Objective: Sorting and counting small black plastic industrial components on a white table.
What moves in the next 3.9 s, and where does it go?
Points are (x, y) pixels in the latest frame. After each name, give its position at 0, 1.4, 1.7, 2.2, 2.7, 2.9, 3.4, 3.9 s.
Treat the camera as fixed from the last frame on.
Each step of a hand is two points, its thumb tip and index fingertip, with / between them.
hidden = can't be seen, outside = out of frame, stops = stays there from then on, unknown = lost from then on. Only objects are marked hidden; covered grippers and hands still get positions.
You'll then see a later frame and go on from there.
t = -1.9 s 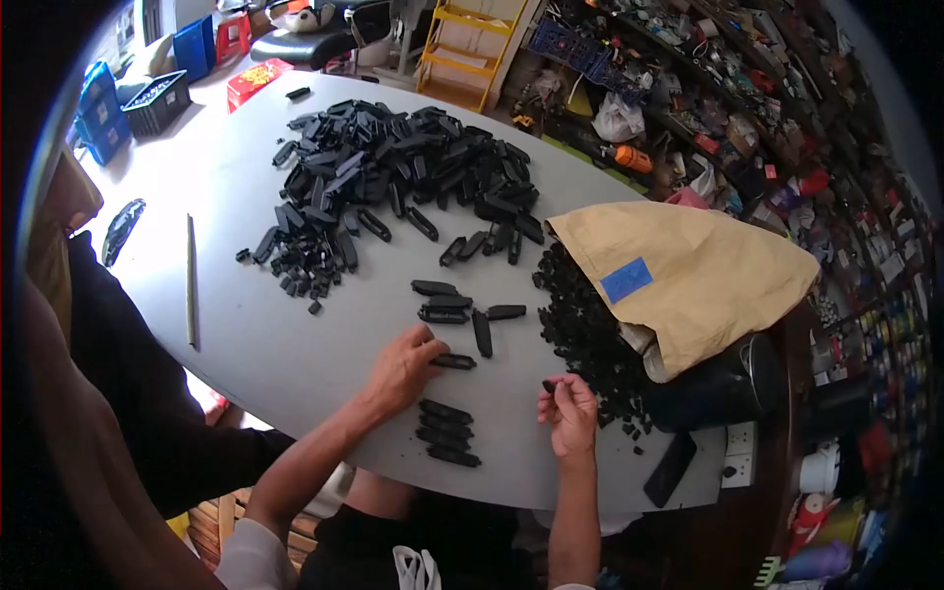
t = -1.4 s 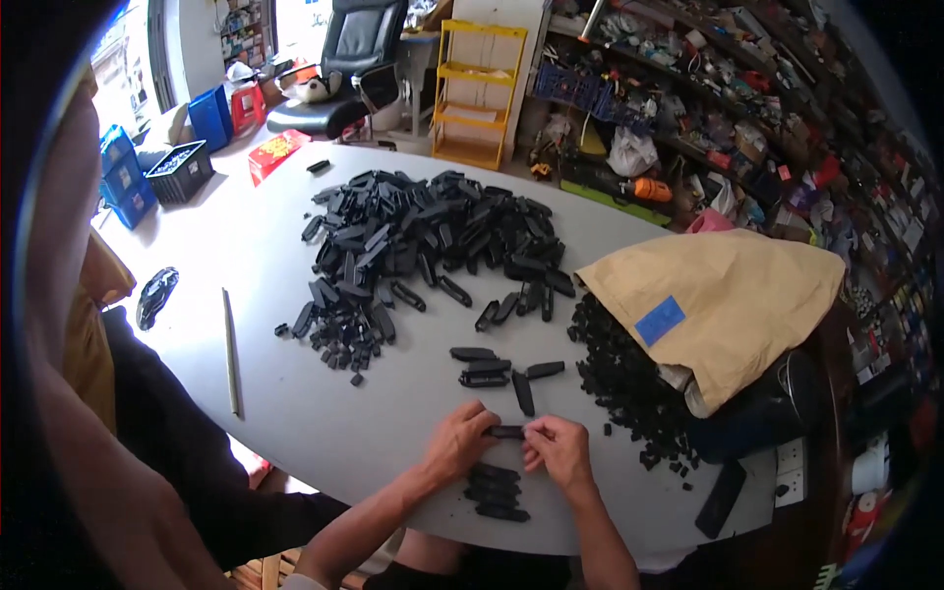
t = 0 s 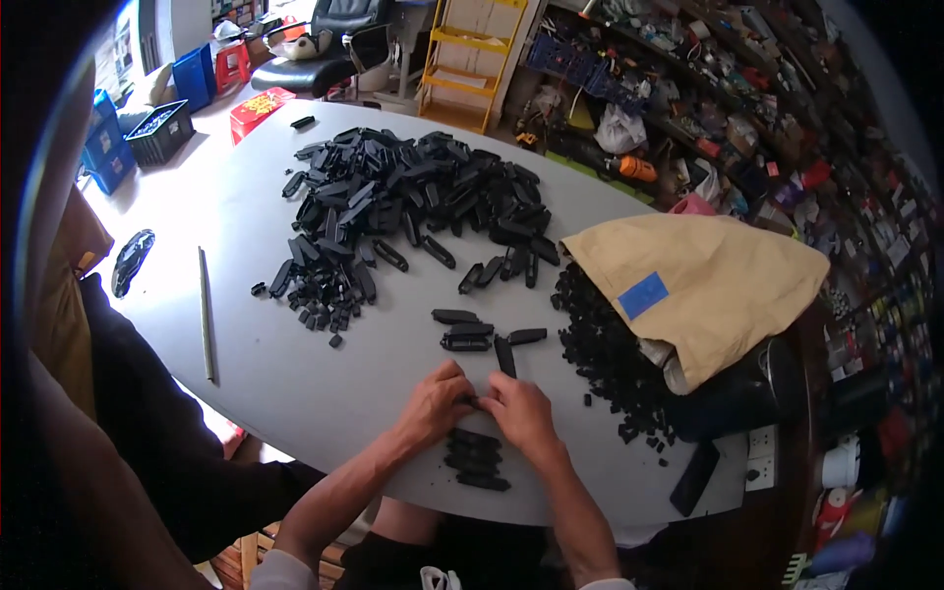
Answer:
long black plastic casing: (474, 401) (481, 407) (481, 408) (481, 411) (469, 423) stops
long black plastic casing: (504, 357) (504, 357) (504, 357) (504, 357) (504, 357) (506, 360) (510, 367) (487, 386)
small black plastic insert: hidden (586, 400) (501, 401) hidden hidden hidden hidden hidden
small black plastic insert: hidden hidden hidden hidden hidden (582, 402) (575, 404) (521, 403)
left hand: (467, 405)/(468, 390) (459, 414)/(460, 397) (465, 416)/(464, 400) (469, 412)/(466, 396) (447, 419)/(453, 405) (440, 408)/(453, 402) (504, 371)/(507, 356) (475, 400)/(487, 386)
right hand: (479, 400)/(495, 396) (593, 378)/(599, 379) (503, 405)/(502, 405) (495, 401)/(500, 397) (550, 401)/(556, 403) (577, 406)/(591, 398) (574, 408)/(582, 405) (523, 405)/(522, 401)

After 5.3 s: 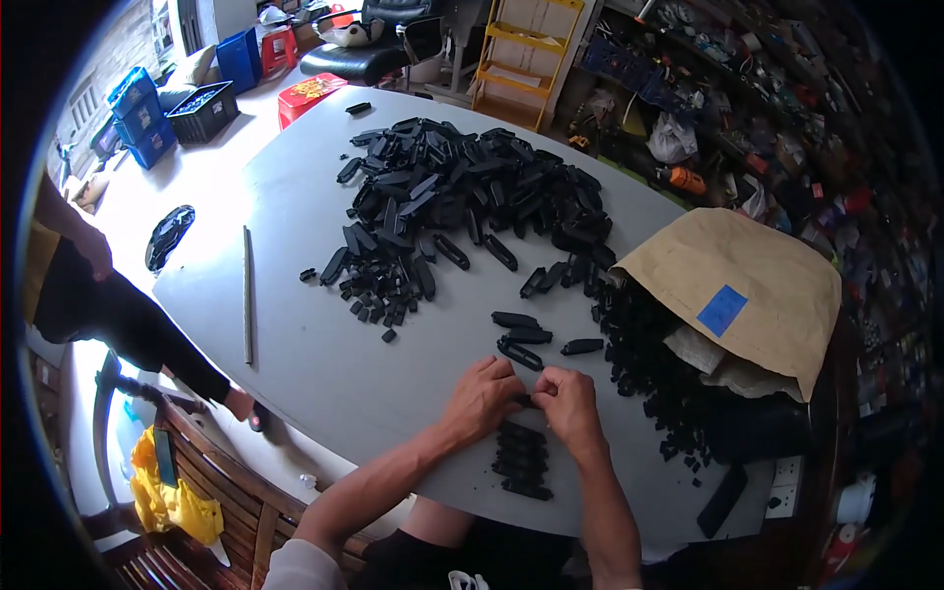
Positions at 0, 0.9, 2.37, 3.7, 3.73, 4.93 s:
long black plastic casing: (527, 400) (521, 399) (537, 403) (532, 409) (531, 408) (520, 425)
long black plastic casing: (521, 354) (521, 354) (521, 354) (521, 354) (521, 354) (536, 386)
left hand: (515, 408)/(519, 396) (510, 409)/(512, 396) (511, 412)/(514, 394) (511, 414)/(514, 397) (511, 415)/(514, 397) (518, 389)/(528, 373)
right hand: (537, 395)/(541, 391) (525, 395)/(535, 390) (580, 407)/(577, 393) (549, 408)/(555, 403) (548, 408)/(553, 403) (588, 383)/(588, 376)

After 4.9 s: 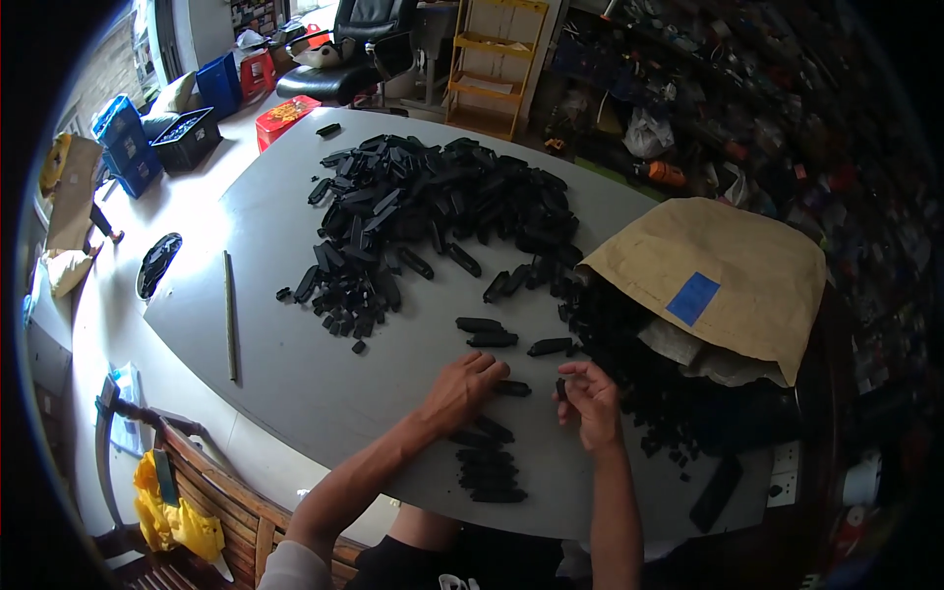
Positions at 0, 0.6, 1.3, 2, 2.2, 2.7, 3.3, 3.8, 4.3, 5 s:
small black plastic insert: (561, 389) (528, 386) (542, 393) hidden hidden hidden hidden hidden hidden hidden
left hand: (493, 393)/(501, 376) (492, 399)/(498, 382) (494, 400)/(500, 384) (496, 401)/(500, 386) (493, 403)/(499, 388) (488, 405)/(495, 391) (489, 406)/(497, 387) (491, 407)/(495, 387) (493, 405)/(494, 389) (483, 405)/(486, 389)
right hand: (563, 383)/(563, 376) (525, 391)/(529, 379) (525, 397)/(528, 387) (529, 393)/(533, 389) (524, 396)/(528, 390) (540, 399)/(542, 396) (635, 425)/(639, 422) (550, 397)/(547, 390) (507, 389)/(509, 390) (504, 392)/(519, 387)

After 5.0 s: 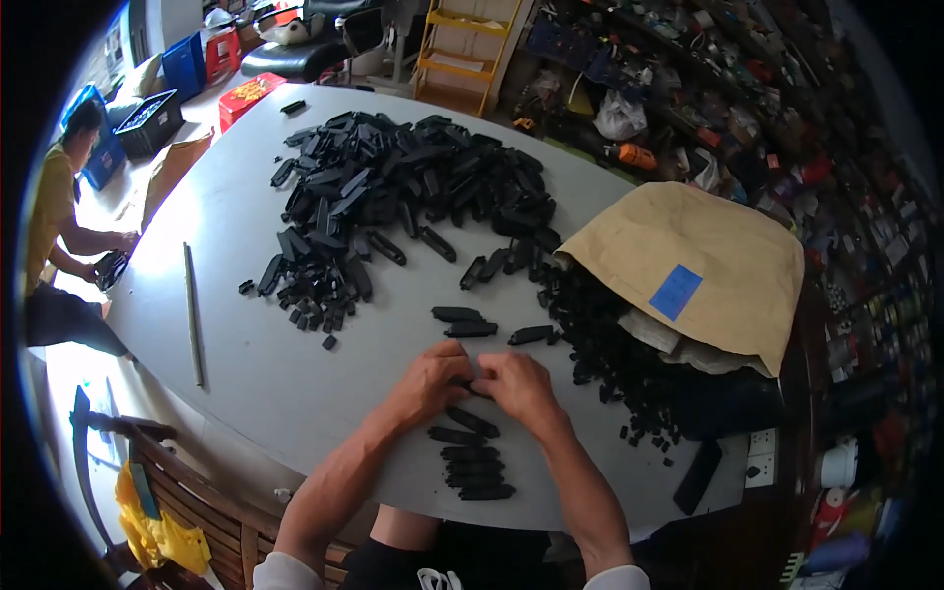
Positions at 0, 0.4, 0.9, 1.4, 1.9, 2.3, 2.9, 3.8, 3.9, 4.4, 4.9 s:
long black plastic casing: (472, 386) (477, 411) stops
long black plastic casing: (531, 335) (531, 335) (525, 362) (490, 362) (472, 375) (481, 362) (483, 367) (474, 374) (473, 375) (479, 388) (487, 384)
small black plastic insert: hidden (583, 383) (565, 395) (533, 385) (500, 376) (516, 371) (512, 371) hidden hidden hidden hidden
left hand: (462, 398)/(465, 382) (456, 385)/(470, 374) (509, 353)/(513, 345) (489, 381)/(491, 354) (457, 385)/(464, 362) (469, 372)/(468, 354) (469, 385)/(463, 358) (461, 382)/(466, 368) (462, 384)/(467, 370) stops
right hand: (483, 384)/(499, 378) (585, 390)/(590, 381) (566, 393)/(564, 387) (533, 391)/(536, 382) (497, 382)/(501, 369) (498, 375)/(501, 362) (498, 371)/(499, 358) (496, 375)/(494, 369) (498, 376)/(497, 374) (491, 384)/(497, 380) (610, 422)/(618, 420)

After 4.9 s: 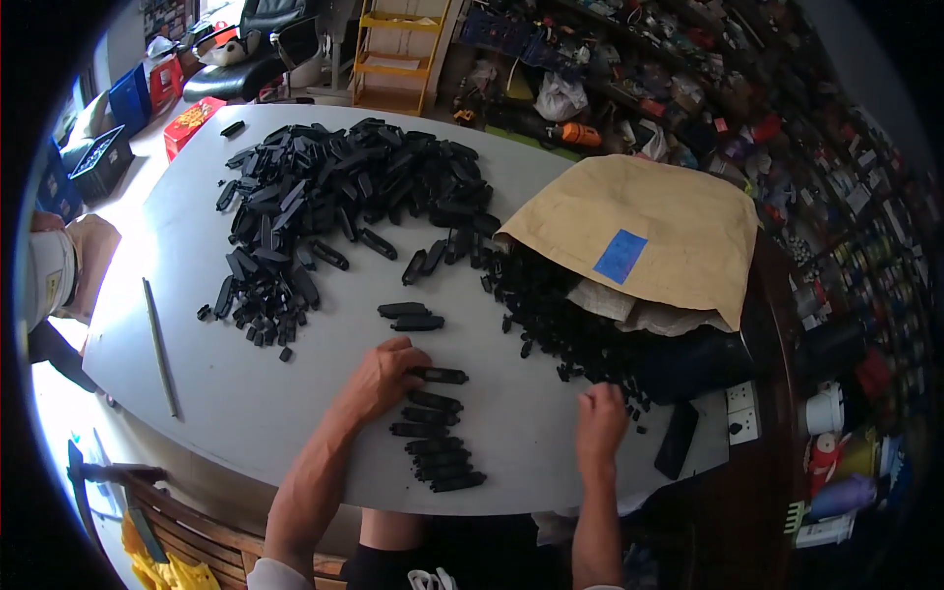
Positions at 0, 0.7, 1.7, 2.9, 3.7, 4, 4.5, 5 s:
long black plastic casing: (440, 375) (436, 375) (418, 376) (433, 391) stops
long black plastic casing: (417, 323) (417, 323) (417, 323) (427, 341) (422, 345) (425, 345) (422, 355) (406, 349)
small black plastic insert: hidden hidden hidden (508, 355) (483, 354) (470, 356) (445, 347) (440, 345)
left hand: (417, 385)/(425, 366) (420, 386)/(420, 369) (416, 386)/(422, 372) (423, 348)/(425, 330) (418, 355)/(418, 334) (424, 351)/(421, 335) (415, 367)/(414, 345) (411, 360)/(406, 346)
right hand: (572, 397)/(580, 395) (460, 373)/(458, 371) (428, 372)/(439, 363) (508, 358)/(508, 347) (481, 355)/(484, 349) (472, 352)/(471, 345) (447, 348)/(451, 341) (418, 351)/(423, 343)

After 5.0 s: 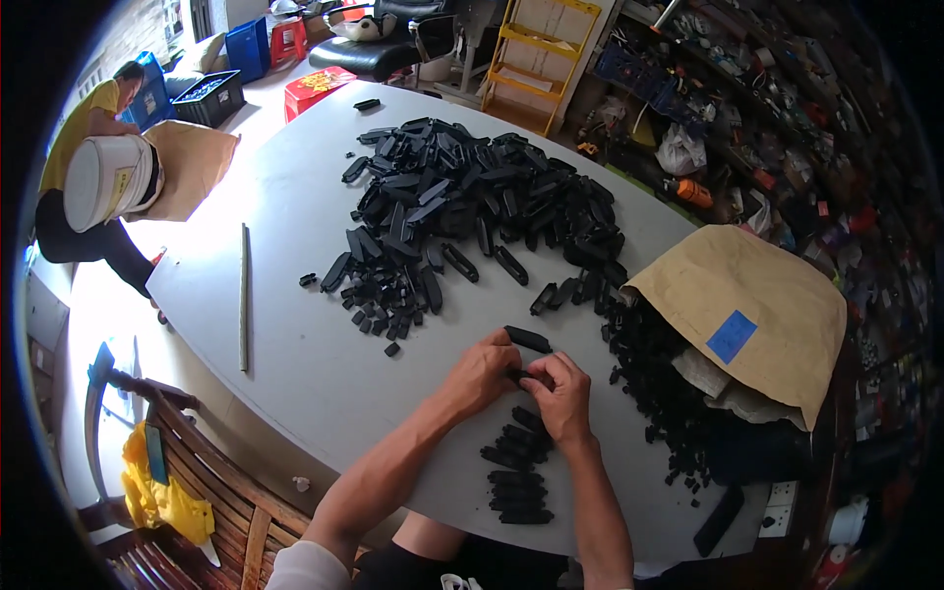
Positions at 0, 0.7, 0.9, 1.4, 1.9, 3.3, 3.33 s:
right hand: (525, 379)/(533, 373) (531, 381)/(534, 373) (546, 381)/(553, 371) (554, 389)/(558, 386) (545, 382)/(541, 380) (546, 379)/(547, 373) (545, 378)/(546, 374)

